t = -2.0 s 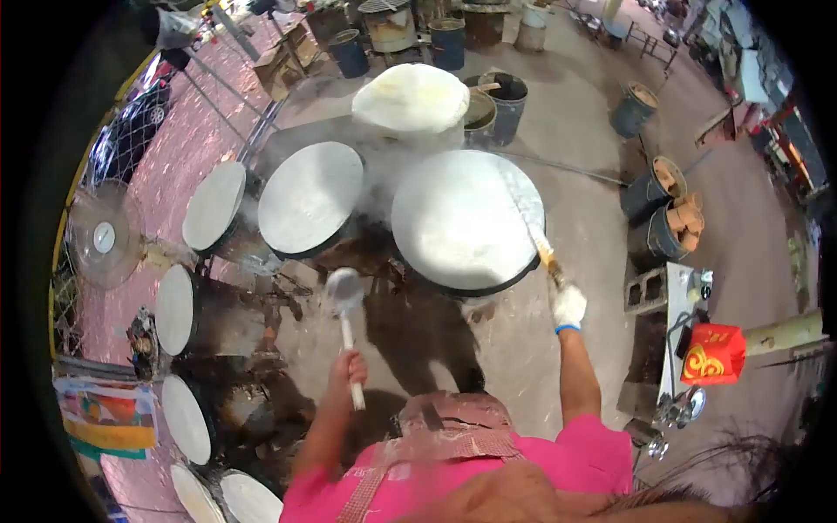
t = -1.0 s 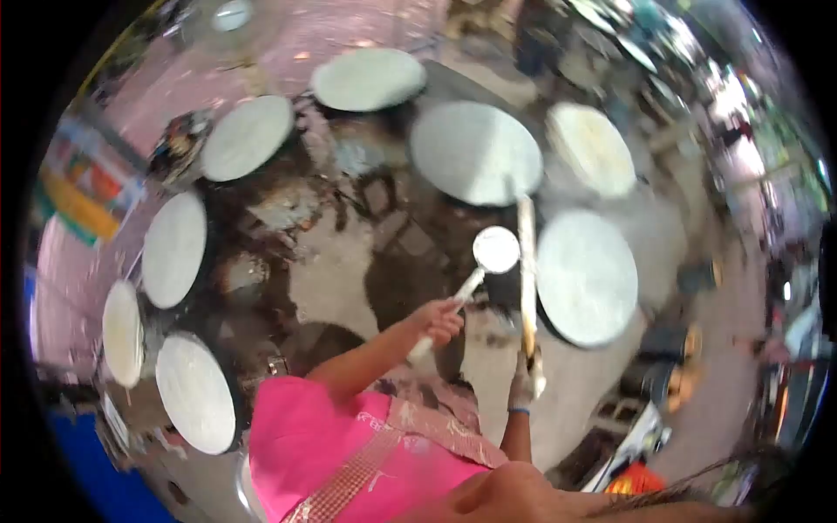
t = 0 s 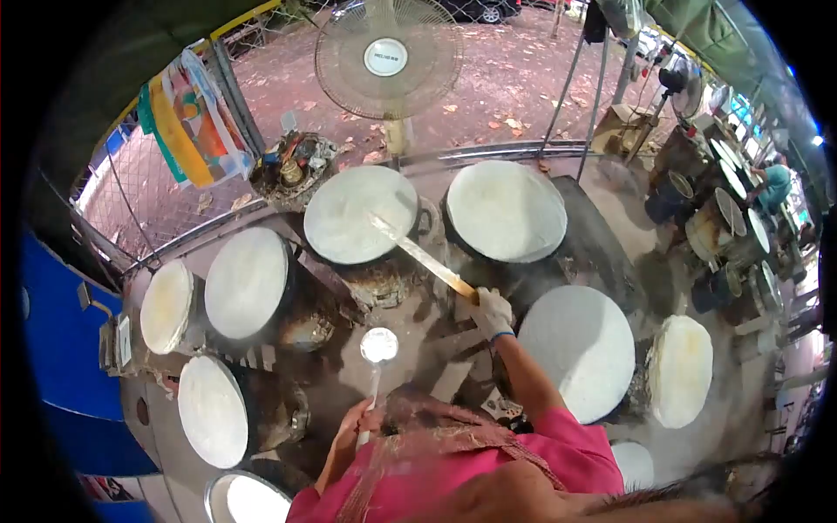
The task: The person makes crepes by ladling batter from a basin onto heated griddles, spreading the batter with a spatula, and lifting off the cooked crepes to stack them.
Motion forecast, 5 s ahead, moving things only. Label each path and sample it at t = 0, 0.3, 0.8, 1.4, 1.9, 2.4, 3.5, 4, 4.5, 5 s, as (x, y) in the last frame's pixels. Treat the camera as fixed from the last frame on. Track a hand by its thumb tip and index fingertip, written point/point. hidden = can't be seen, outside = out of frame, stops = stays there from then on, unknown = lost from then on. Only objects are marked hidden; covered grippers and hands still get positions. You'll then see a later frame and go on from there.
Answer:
metal ladle with white handle: (374, 382) (369, 329) (381, 302) (443, 329) (451, 341) (357, 448) outside hidden (221, 474) (442, 216)
long spatula with wooden handle: (425, 259) (415, 184) (505, 121) (744, 378) (710, 431) (538, 265) outside outside (269, 442) (544, 269)
large thin white crepe: (506, 211) (506, 211) (521, 201) (708, 318) (678, 371) hidden hidden hidden (682, 370) (682, 370)
left hand: (369, 397)/(364, 412) (356, 343)/(349, 355) (367, 306)/(356, 313) (445, 337)/(436, 347) (445, 345)/(439, 360) (357, 454)/(366, 470) outside unknown
right hand: (467, 303)/(480, 298) (447, 223)/(458, 222) (520, 167)/(525, 172) (725, 369)/(720, 374) (674, 422)/(668, 427) (545, 335)/(552, 327) outside/(270, 514) outside/(230, 520) (325, 447)/(332, 438) (560, 328)/(564, 322)

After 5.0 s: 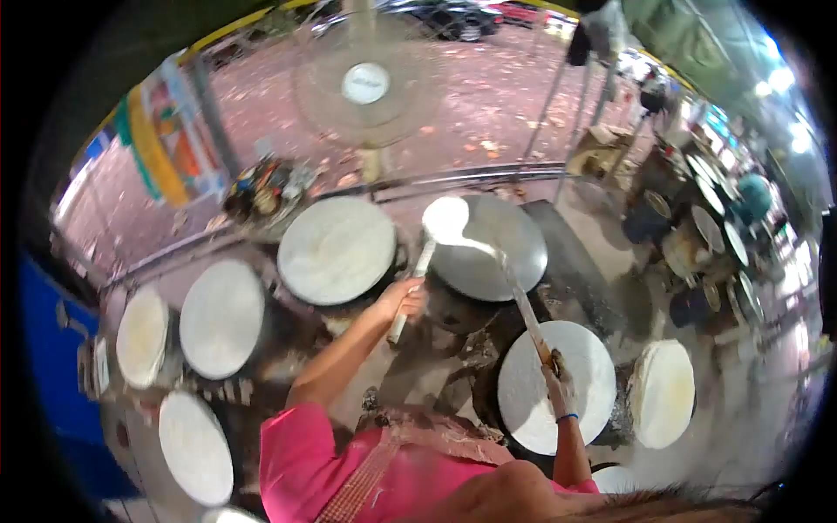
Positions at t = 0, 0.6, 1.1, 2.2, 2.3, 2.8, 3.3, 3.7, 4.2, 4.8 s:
metal ladle with white handle: (422, 264) (481, 214) (416, 226) (381, 265) (379, 272) (372, 287) (371, 297) (361, 309) (357, 306) (321, 304)
long spatula with wooden handle: (526, 311) (530, 254) (518, 240) (531, 223) (496, 230) (479, 234) (474, 254) (471, 257) (479, 224) (496, 309)
left hand: (421, 280)/(415, 285) (465, 232)/(476, 212) (399, 251)/(405, 231) (367, 293)/(368, 269) (366, 302)/(364, 280) (363, 318)/(359, 294) (369, 328)/(363, 306) (354, 344)/(348, 319) (357, 341)/(347, 317) (308, 337)/(310, 315)
right hand: (543, 369)/(546, 363) (511, 297)/(516, 294) (513, 273)/(515, 275) (530, 264)/(526, 267) (517, 269)/(514, 272) (516, 267)/(512, 266) (522, 278)/(518, 276) (522, 281)/(518, 279) (522, 253)/(518, 252) (482, 366)/(486, 365)

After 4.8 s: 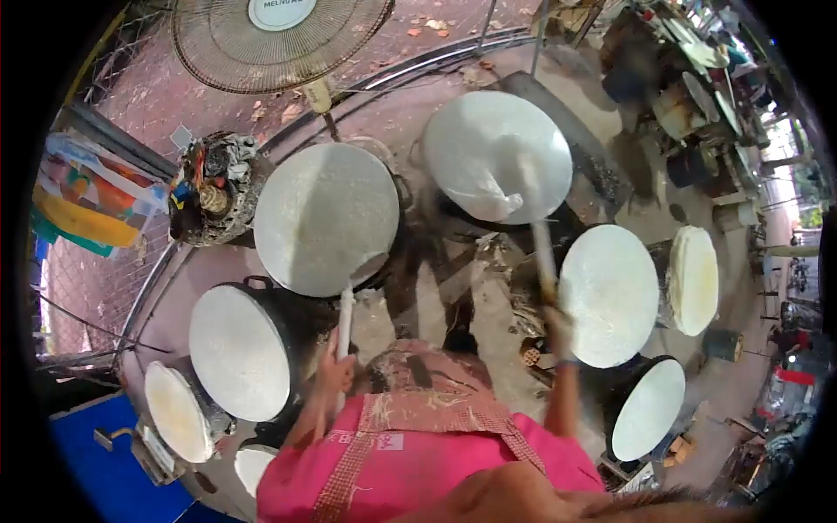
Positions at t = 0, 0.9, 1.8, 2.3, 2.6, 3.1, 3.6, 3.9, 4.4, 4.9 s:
metal ladle with white handle: (347, 311) (343, 323) (360, 294) (350, 303) (346, 303) (351, 289) (426, 191) (473, 196) (426, 261) (368, 408)
long spatula with wooden handle: (540, 235) (479, 224) (566, 174) (579, 159) (528, 191) (575, 157) (536, 186) (509, 218) (512, 198) (381, 247)
left hand: (354, 360)/(339, 329) (337, 371)/(340, 381) (363, 330)/(358, 345) (351, 342)/(349, 352) (348, 341)/(346, 334) (350, 315)/(343, 333) (432, 200)/(423, 207) (484, 204)/(476, 209) (416, 282)/(424, 293) (375, 415)/(384, 434)
right hand: (544, 306)/(544, 300) (500, 268)/(505, 261) (555, 225)/(555, 225) (571, 210)/(565, 207) (541, 238)/(534, 239) (573, 205)/(574, 203) (568, 248)/(569, 246) (530, 281)/(528, 272) (537, 286)/(545, 278) (455, 290)/(449, 274)

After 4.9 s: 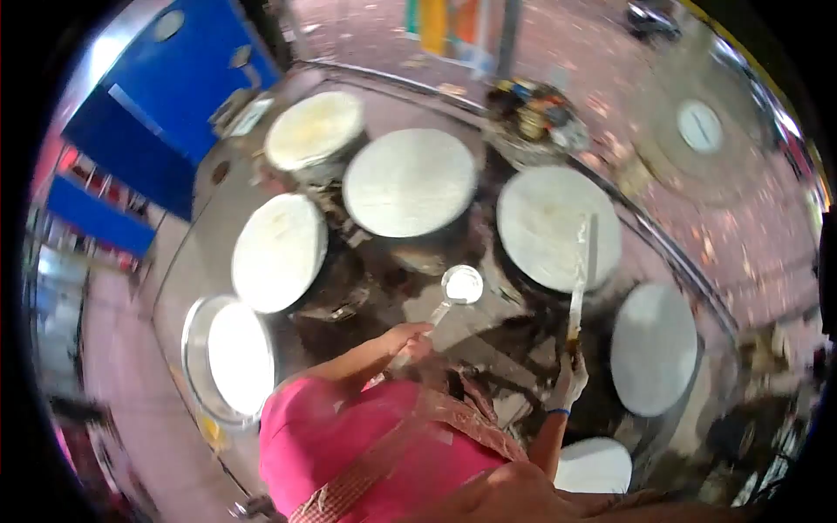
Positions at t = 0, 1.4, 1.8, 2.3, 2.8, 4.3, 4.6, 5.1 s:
metal ladle with white handle: (437, 315) (252, 278) (205, 304) (232, 349) (340, 343) (376, 332) (362, 325) (278, 334)
long spatula with wooden handle: (579, 281) (300, 260) (291, 286) (277, 294) (535, 320) (538, 163) (642, 95) (432, 81)
large thin white crepe: (557, 228) (557, 228) (557, 228) (557, 228) (557, 228) (567, 211) (622, 166) (528, 128)
left hand: (428, 324)/(414, 337) (257, 279)/(256, 278) (208, 312)/(205, 326) (233, 363)/(227, 375) (329, 353)/(330, 358) (368, 347)/(365, 357) (354, 344)/(352, 351) (279, 349)/(279, 351)
right hand: (568, 354)/(574, 345) (325, 296)/(335, 292) (309, 313)/(317, 307) (306, 332)/(313, 321) (515, 381)/(523, 379) (592, 227)/(601, 225) (673, 182)/(684, 182) (484, 73)/(493, 69)

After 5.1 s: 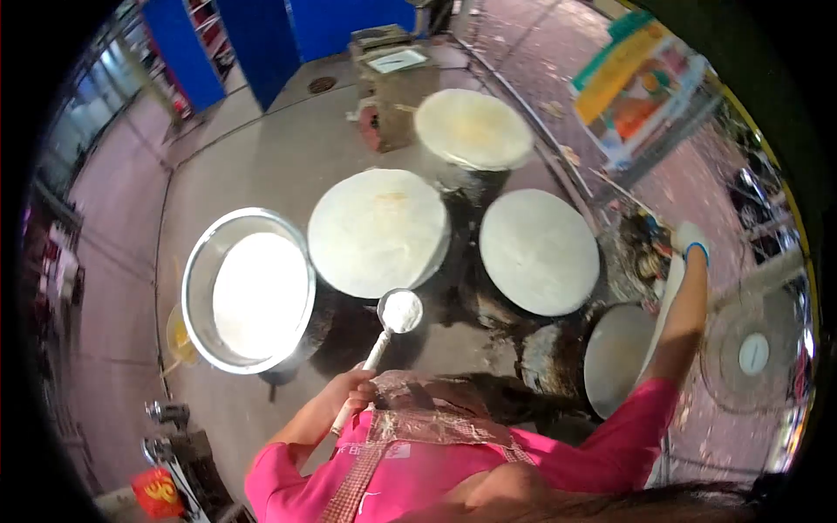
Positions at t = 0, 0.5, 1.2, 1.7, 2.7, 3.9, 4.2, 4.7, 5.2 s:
metal ladle with white handle: (377, 353) (342, 339) (338, 326) (258, 341) (96, 294) (515, 397) (646, 374) (657, 349) (587, 341)
long spatula with wooden handle: (632, 200) (553, 42) (518, 115) (280, 290) (185, 241) (517, 447) (648, 439) (643, 391) (644, 405)
large thin white crepe: (670, 298) (494, 111) (474, 129) stops
left hand: (371, 371)/(368, 372) (343, 360)/(341, 378) (342, 345)/(352, 358) (260, 349)/(261, 348) (99, 305)/(101, 308) (504, 390)/(511, 404) (636, 386)/(635, 376) (637, 352)/(658, 344) (554, 348)/(579, 336)
right hand: (675, 235)/(678, 233) (546, 65)/(549, 68) (512, 148)/(525, 155) (308, 276)/(315, 271) (235, 285)/(243, 268) (513, 496)/(521, 492) (607, 492)/(612, 490) (616, 423)/(616, 420) (616, 422)/(615, 416)

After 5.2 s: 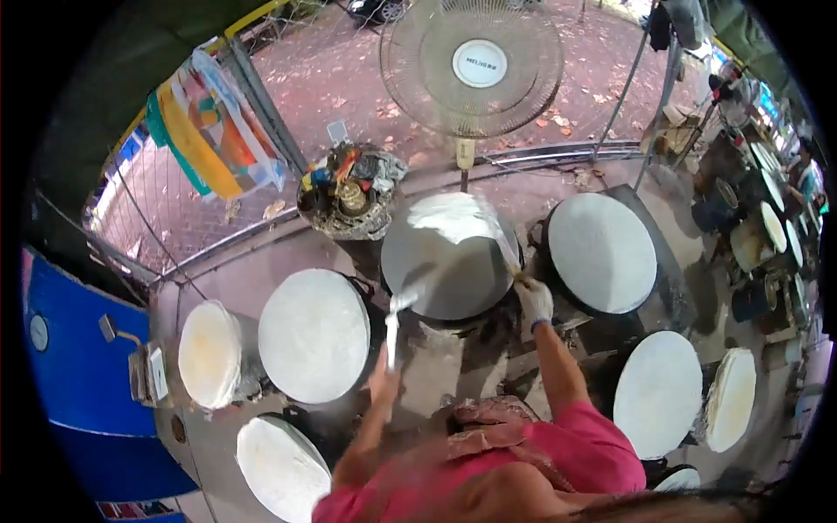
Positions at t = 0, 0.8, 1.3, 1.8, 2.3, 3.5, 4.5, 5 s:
metal ladle with white handle: (392, 327) (397, 348) (403, 395) (397, 416) (395, 433) (357, 469) (390, 446) (396, 439)
long spatula with wooden handle: (501, 238) (454, 239) (450, 265) (467, 236) (449, 214) (423, 323) (494, 265) (501, 215)
left hand: (392, 368)/(381, 342) (414, 393)/(390, 372) (426, 415)/(398, 412) (423, 435)/(401, 433) (424, 452)/(406, 449) (380, 504)/(363, 486) (413, 477)/(402, 464) (418, 468)/(404, 451)
right hand: (510, 281)/(505, 278) (501, 278)/(498, 275) (514, 271)/(509, 271) (509, 239)/(505, 240) (483, 215)/(480, 220) (469, 368)/(475, 362) (511, 311)/(511, 311) (518, 255)/(516, 249)

